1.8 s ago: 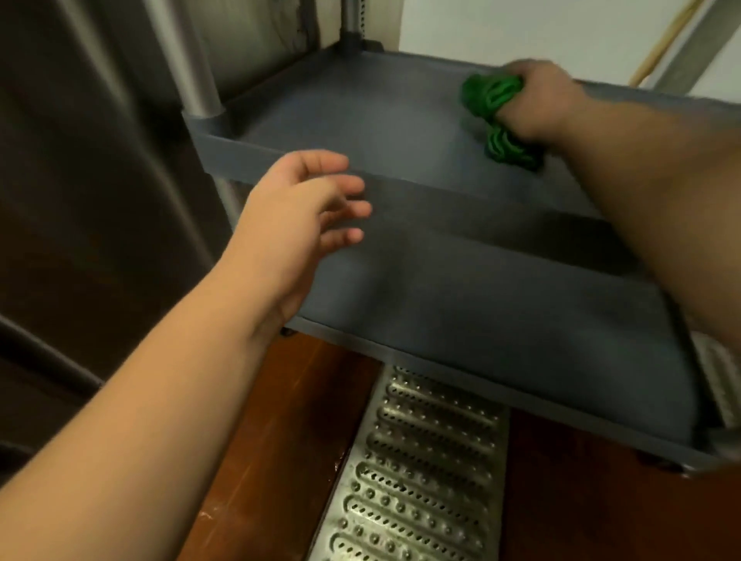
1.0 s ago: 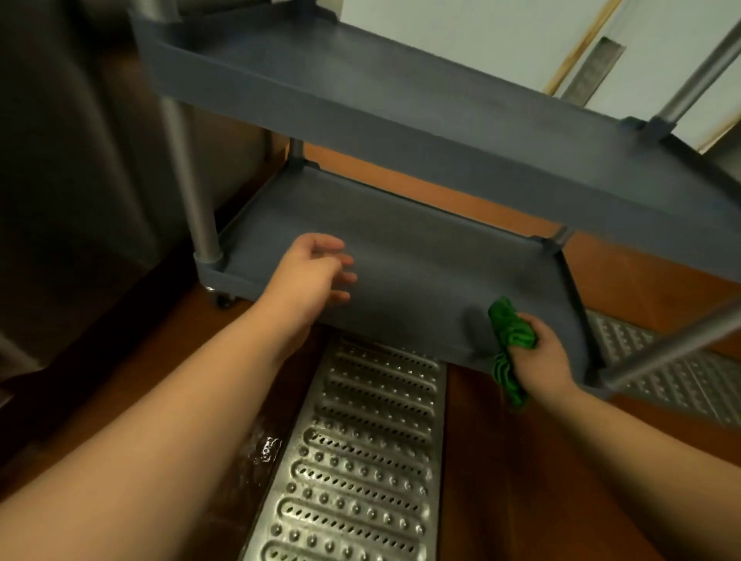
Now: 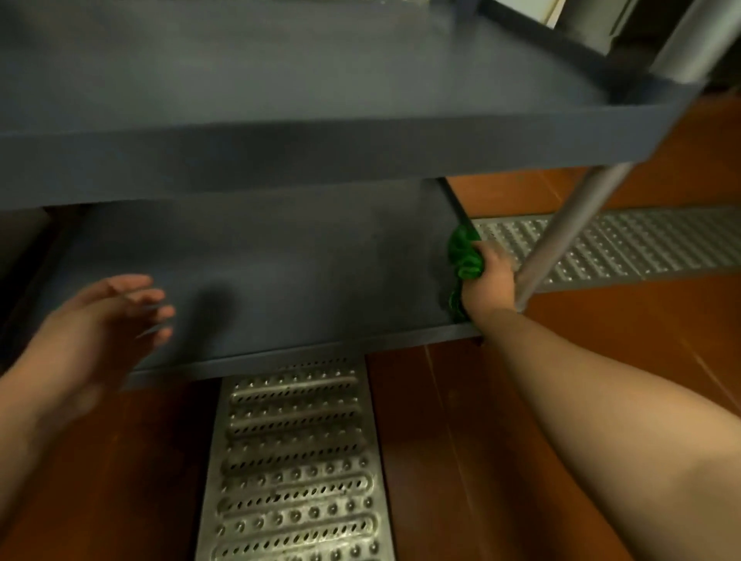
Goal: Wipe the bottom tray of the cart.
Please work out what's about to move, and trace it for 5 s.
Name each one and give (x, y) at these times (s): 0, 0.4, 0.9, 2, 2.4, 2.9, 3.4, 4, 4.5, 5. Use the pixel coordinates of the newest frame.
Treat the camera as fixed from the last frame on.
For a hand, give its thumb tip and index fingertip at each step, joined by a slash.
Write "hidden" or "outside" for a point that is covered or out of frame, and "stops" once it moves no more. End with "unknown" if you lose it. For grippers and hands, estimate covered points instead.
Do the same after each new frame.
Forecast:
green cleaning cloth: (465, 265) (446, 281) (441, 278) (71, 324) (156, 304) (412, 277) (436, 287) (438, 297) (458, 267) (410, 263)
left hand: (140, 301)/(148, 281) (184, 287)/(185, 269) (152, 294)/(151, 276) outside (3, 341)/outside (297, 283)/(300, 260) (318, 311)/(322, 295) (292, 354)/(300, 334) (317, 362)/(311, 316) (296, 339)/(274, 309)
right hand: (477, 280)/(474, 244) (453, 301)/(457, 267) (444, 297)/(451, 266) (61, 348)/(75, 305) (171, 322)/(168, 284) (425, 295)/(425, 258) (447, 307)/(446, 269) (447, 313)/(451, 279) (462, 277)/(470, 253) (413, 278)/(420, 253)

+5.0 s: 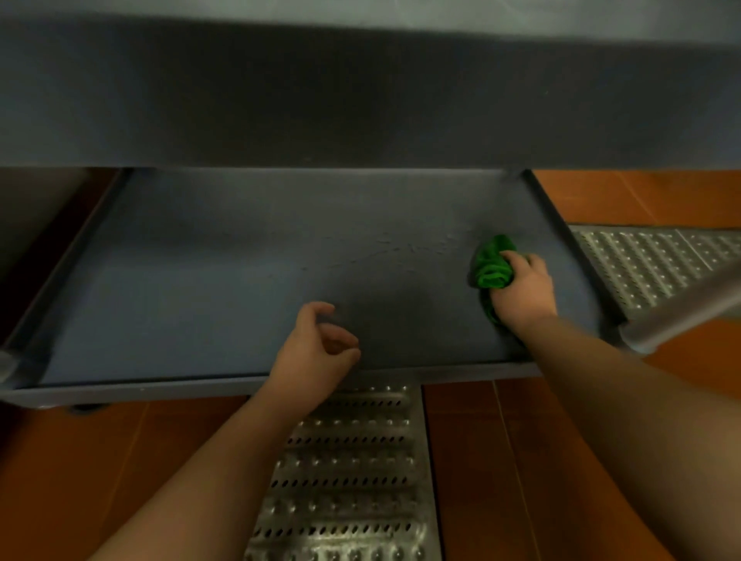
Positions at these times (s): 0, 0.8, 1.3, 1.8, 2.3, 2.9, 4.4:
green cleaning cloth: (492, 270) (296, 265) (113, 296) (289, 279) (498, 264) (502, 246) (30, 306)
left hand: (359, 350)/(335, 309) (186, 345)/(203, 312) (109, 359)/(107, 353) (223, 339)/(226, 309) (392, 304)/(391, 272) (387, 312)/(382, 278) outside/(10, 339)
right hand: (495, 288)/(504, 259) (297, 282)/(305, 252) (120, 317)/(122, 283) (299, 298)/(296, 261) (509, 278)/(512, 249) (502, 256)/(516, 234) (42, 333)/(42, 297)

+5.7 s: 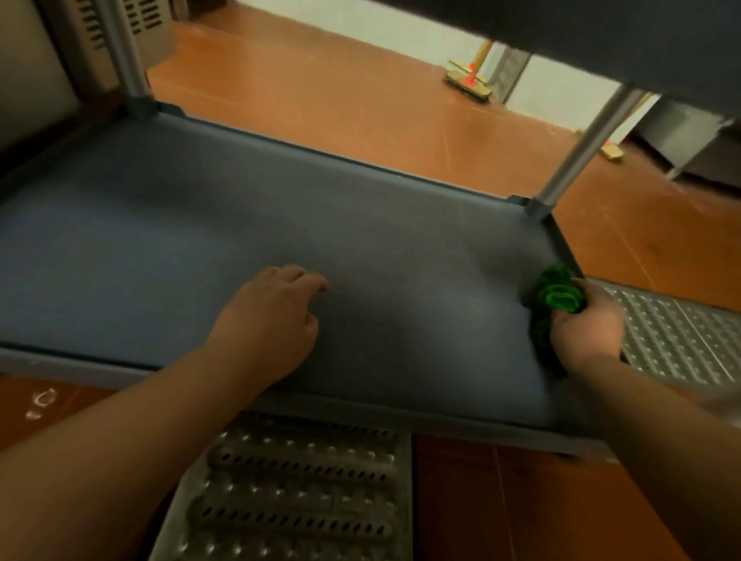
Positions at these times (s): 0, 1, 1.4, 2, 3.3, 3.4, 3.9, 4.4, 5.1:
green cleaning cloth: (557, 301) (376, 221) (233, 197) (324, 234) (381, 214) (328, 205) (86, 247) (431, 285) (437, 313)
left hand: (306, 305)/(325, 278) (174, 262)/(194, 224) (86, 259)/(105, 218) (240, 290)/(253, 249) (172, 290)/(188, 248) (135, 296)/(150, 252) (90, 342)/(106, 305) (273, 338)/(287, 293) (265, 326)/(278, 276)
right hand: (558, 314)/(569, 290) (374, 237)/(389, 216) (229, 218)/(248, 183) (338, 255)/(333, 222) (376, 231)/(397, 203) (327, 225)/(345, 192) (107, 287)/(99, 238) (442, 304)/(443, 268) (438, 344)/(448, 305)

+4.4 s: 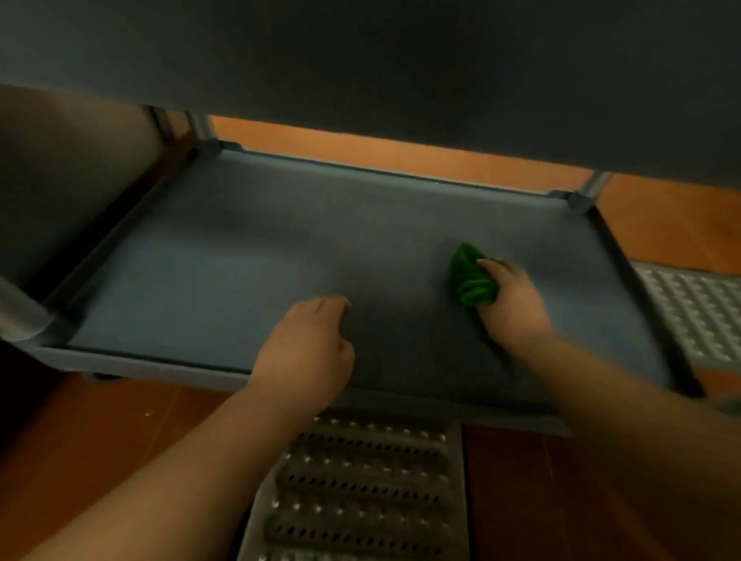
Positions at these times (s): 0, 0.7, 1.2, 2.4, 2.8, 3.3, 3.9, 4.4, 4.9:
green cleaning cloth: (471, 280) (478, 305) (345, 286) hidden hidden hidden hidden hidden outside
left hand: (339, 332)/(347, 294) (333, 322)/(339, 281) (249, 320)/(255, 276) unknown
right hand: (482, 297)/(482, 263) (480, 333)/(488, 297) (350, 307)/(350, 267) unknown

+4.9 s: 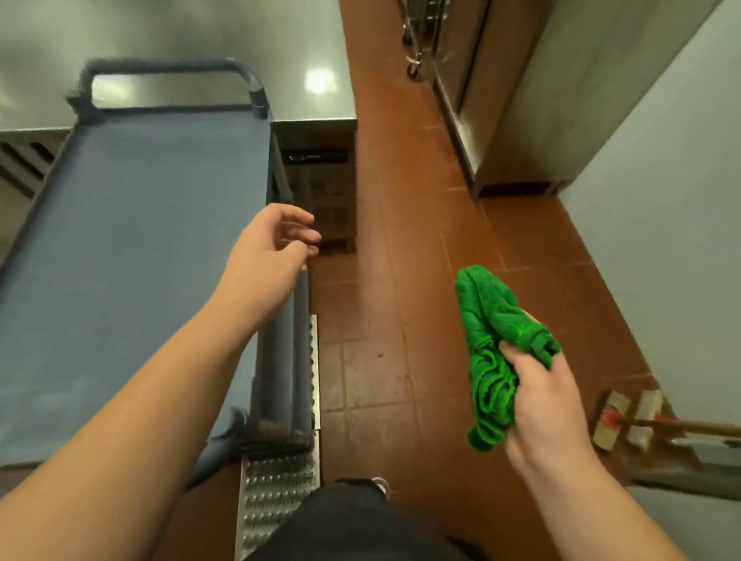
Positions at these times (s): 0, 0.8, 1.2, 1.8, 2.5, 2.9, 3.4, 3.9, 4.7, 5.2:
green cleaning cloth: (496, 354) (443, 215) (395, 218) (334, 236) (310, 285) (290, 263) (281, 290) (280, 345) (290, 381) (290, 360)
left hand: (293, 245)/(312, 219) (341, 299)/(336, 273) (329, 305)/(320, 287) (322, 297)/(312, 289) (312, 338)/(306, 330) (311, 330)/(301, 322) (310, 339)/(299, 335) (310, 372)/(301, 369) (318, 374)/(303, 377) (311, 358)/(302, 358)
right hand: (501, 338)/(506, 311) (440, 208)/(427, 195) (392, 212)/(378, 208) (329, 235)/(317, 233) (309, 284)/(301, 284) (288, 261)/(282, 261) (290, 291)/(277, 287) (289, 345)/(274, 342) (299, 378)/(283, 380) (299, 355)/(284, 360)

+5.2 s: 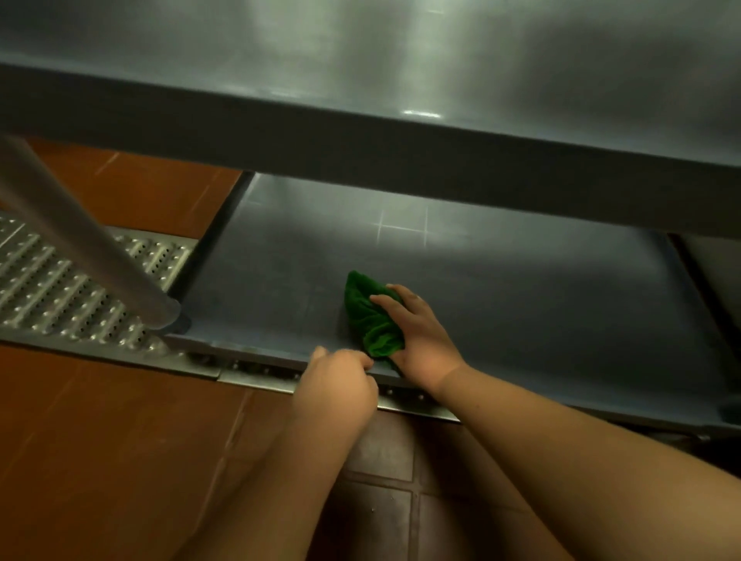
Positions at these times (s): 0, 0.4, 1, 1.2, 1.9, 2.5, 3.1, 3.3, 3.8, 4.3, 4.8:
green cleaning cloth: (372, 316) (400, 313) (551, 319) (581, 321) (659, 294) (670, 321) (485, 306) (528, 293) (330, 300) (424, 266) (269, 299)
left hand: (363, 369)/(370, 349) (373, 369)/(371, 362) (461, 381)/(466, 351) (487, 369)/(486, 355) (484, 359)/(485, 335) (481, 367)/(483, 344) (417, 353)/(417, 328) (362, 362)/(360, 332) (359, 363)/(349, 348) (291, 349)/(288, 315) (284, 346)/(282, 324)
right hand: (381, 345)/(375, 301) (408, 336)/(406, 292) (560, 342)/(561, 302) (591, 343)/(593, 304) (658, 316)/(674, 287) (672, 346)/(686, 315) (498, 331)/(494, 289) (529, 317)/(540, 287) (345, 327)/(331, 284) (423, 282)/(435, 259) (300, 311)/(267, 280)

